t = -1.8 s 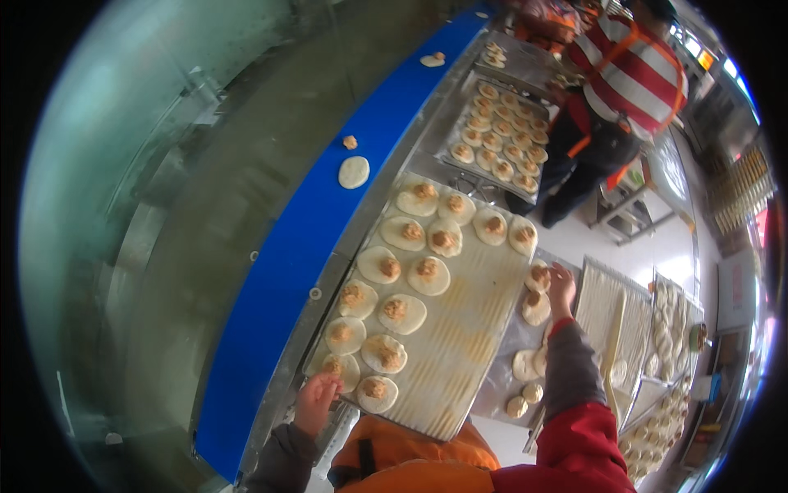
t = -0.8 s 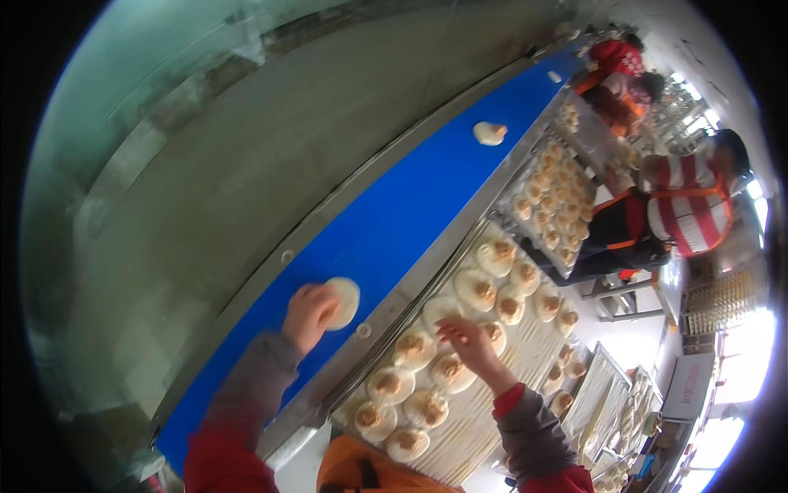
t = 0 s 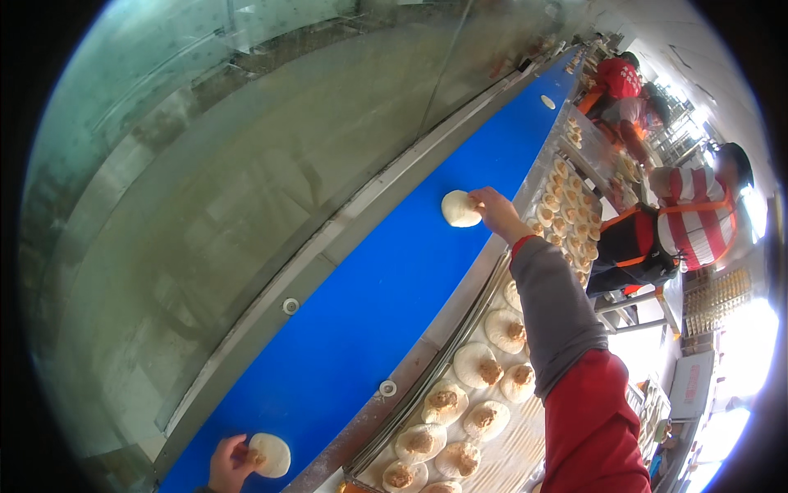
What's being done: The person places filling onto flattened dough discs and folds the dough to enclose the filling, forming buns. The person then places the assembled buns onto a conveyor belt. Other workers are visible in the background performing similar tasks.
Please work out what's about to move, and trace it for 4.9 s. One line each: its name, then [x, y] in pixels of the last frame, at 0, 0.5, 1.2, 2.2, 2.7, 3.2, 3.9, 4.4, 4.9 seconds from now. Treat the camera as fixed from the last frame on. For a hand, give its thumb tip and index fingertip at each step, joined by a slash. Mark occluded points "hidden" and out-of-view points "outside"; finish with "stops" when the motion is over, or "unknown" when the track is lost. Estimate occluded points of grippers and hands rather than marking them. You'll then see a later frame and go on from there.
flat dough disc: [268, 455] [234, 487] outside [571, 372] stops
lump of brown filling: [252, 457] hidden hidden hidden [576, 373] stops
dough disc with filling: [461, 208] [411, 259] [543, 365] [558, 362] stops
flat dough disc: [548, 102] [548, 102] [548, 102] [548, 102] [548, 102] [408, 265] [451, 442] [534, 468] [543, 399]
left hand: [258, 461]/[244, 436] outside/[228, 486] [231, 486]/[227, 472] [567, 395]/[572, 370] [441, 277]/[433, 261] [412, 262]/[391, 242] [395, 407]/[397, 389] [515, 448]/[507, 444] [532, 392]/[536, 378]
right hand: [477, 207]/[470, 196] [402, 266]/[415, 240] [552, 364]/[549, 353] [570, 365]/[569, 350] [578, 404]/[581, 395] [553, 451]/[550, 445] [527, 443]/[525, 433] [512, 449]/[509, 444] [544, 388]/[540, 387]

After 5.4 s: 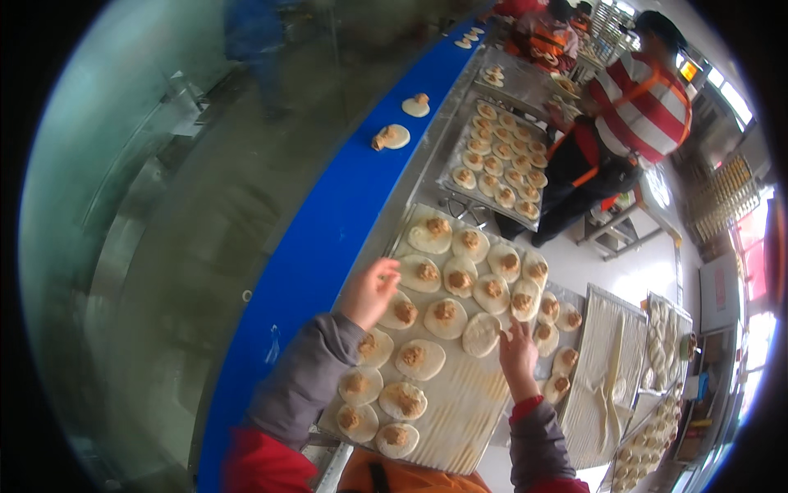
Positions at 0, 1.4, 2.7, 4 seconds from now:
dough disc with filling: [393, 137] [308, 280] [492, 349] hidden
lump of brown filling: [378, 143] [283, 323] [407, 404] hidden
dough disc with filling: [416, 106] [416, 106] [416, 106] [232, 488]
dough disc with filling: [463, 43] [463, 43] [463, 43] [320, 261]
left hand: [399, 278]/[397, 267] [289, 341]/[289, 322] [413, 403]/[412, 387] [224, 482]/[223, 488]
right hand: [504, 333]/[512, 317] [306, 280]/[316, 267] [502, 326]/[500, 323] [323, 238]/[335, 229]

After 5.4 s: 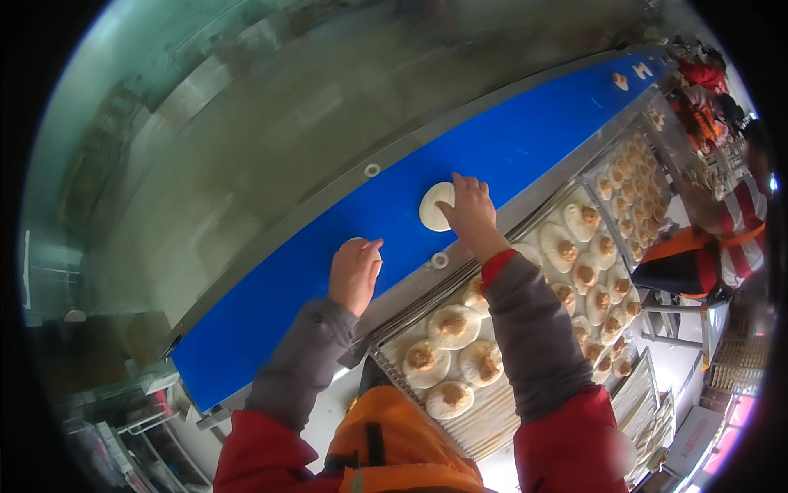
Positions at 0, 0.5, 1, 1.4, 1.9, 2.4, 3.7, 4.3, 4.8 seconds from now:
dough disc with filling: [359, 253] [288, 311] [237, 347] [217, 367] [519, 379] [513, 381] stops
flat dough disc: [438, 206] [394, 327] [524, 432] [538, 448] [526, 408] [532, 408] stops
dough disc with filling: [619, 81] [619, 81] [619, 81] [619, 81] [619, 81] [619, 81] [471, 433] [476, 422] [478, 417]
lump of brown filling: hidden hidden [633, 139] [633, 139] [633, 139] [633, 139] [408, 340] [550, 414] hidden
dough disc with filling: [639, 71] [639, 71] [639, 71] [639, 71] [639, 71] [639, 71] [639, 71] [639, 71] [341, 263]
left hand: [379, 261]/[381, 244] [276, 297]/[266, 286] [240, 335]/[227, 332] [224, 352]/[216, 342] [511, 388]/[523, 371] [487, 232]/[480, 207] [348, 320]/[345, 299] [531, 419]/[541, 410] [341, 261]/[332, 243]
right hand: [449, 204]/[461, 182] [377, 325]/[388, 315] [508, 425]/[514, 419] [528, 444]/[535, 438] [528, 403]/[535, 396] [556, 331]/[561, 315] [429, 426]/[439, 405] [528, 441]/[533, 433] [461, 248]/[466, 225]

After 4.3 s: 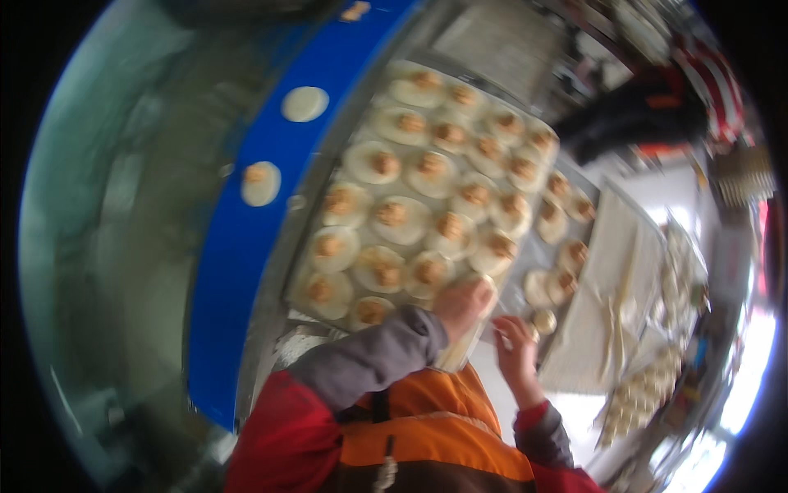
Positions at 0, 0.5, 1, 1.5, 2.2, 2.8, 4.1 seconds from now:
dough disc with filling: [383, 330] [413, 324] stops
dough disc with filling: [260, 182] [239, 251] [228, 319] [219, 374] [368, 352] [447, 320] hidden
flat dough disc: [304, 104] [304, 104] [242, 229] [238, 178] [456, 336] [457, 342] [457, 342]
lump of brown filling: [355, 11] [355, 11] [355, 11] [394, 104] [467, 338] [456, 351] [456, 351]
flat dough disc: [253, 4] [253, 4] [253, 4] [253, 4] [253, 4] [253, 4] [171, 315]
flat dough disc: hidden outside outside outside outside outside [293, 105]
left hand: [484, 307]/[492, 292] [237, 249]/[226, 240] [230, 322]/[218, 316] [226, 377]/[218, 371] [356, 360]/[367, 333] [455, 343]/[457, 303] [225, 331]/[222, 325]
right hand: [496, 332]/[495, 321] [299, 182]/[294, 163] [253, 219]/[257, 208] [254, 185]/[240, 181] [462, 332]/[458, 322] [468, 339]/[484, 312] [317, 106]/[332, 81]

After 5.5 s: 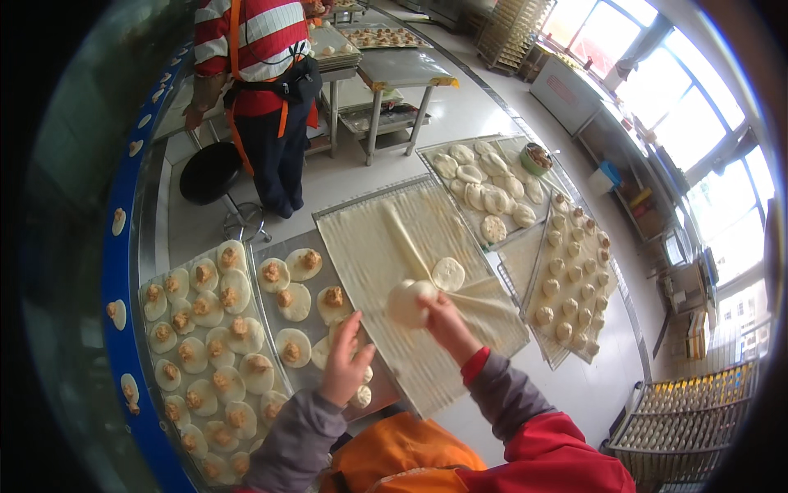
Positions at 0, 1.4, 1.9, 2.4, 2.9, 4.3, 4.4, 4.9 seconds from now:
dough disc with filling: [129, 392] outside outside [209, 482] [313, 370] [316, 383] [316, 383] hidden
dough disc with filling: [117, 313] [152, 479] outside [326, 361] [314, 326] [276, 340] hidden hidden
dough disc with filling: [118, 221] [118, 221] [118, 221] [118, 221] [118, 221] outside [226, 474] hidden
dough disc with filling: [135, 148] [135, 148] [135, 148] [135, 148] [135, 148] [260, 375] [313, 313] [319, 259]
left hand: [361, 348]/[358, 322] outside outside [197, 490]/[204, 481] [334, 366]/[318, 358] outside [257, 479]/[246, 469] [294, 291]/[293, 288]
right hand: [422, 293]/[417, 288] [164, 463]/[164, 448] outside [331, 341]/[331, 340] [308, 317]/[304, 304] [264, 379]/[260, 364] [306, 306]/[309, 296] [324, 271]/[332, 262]

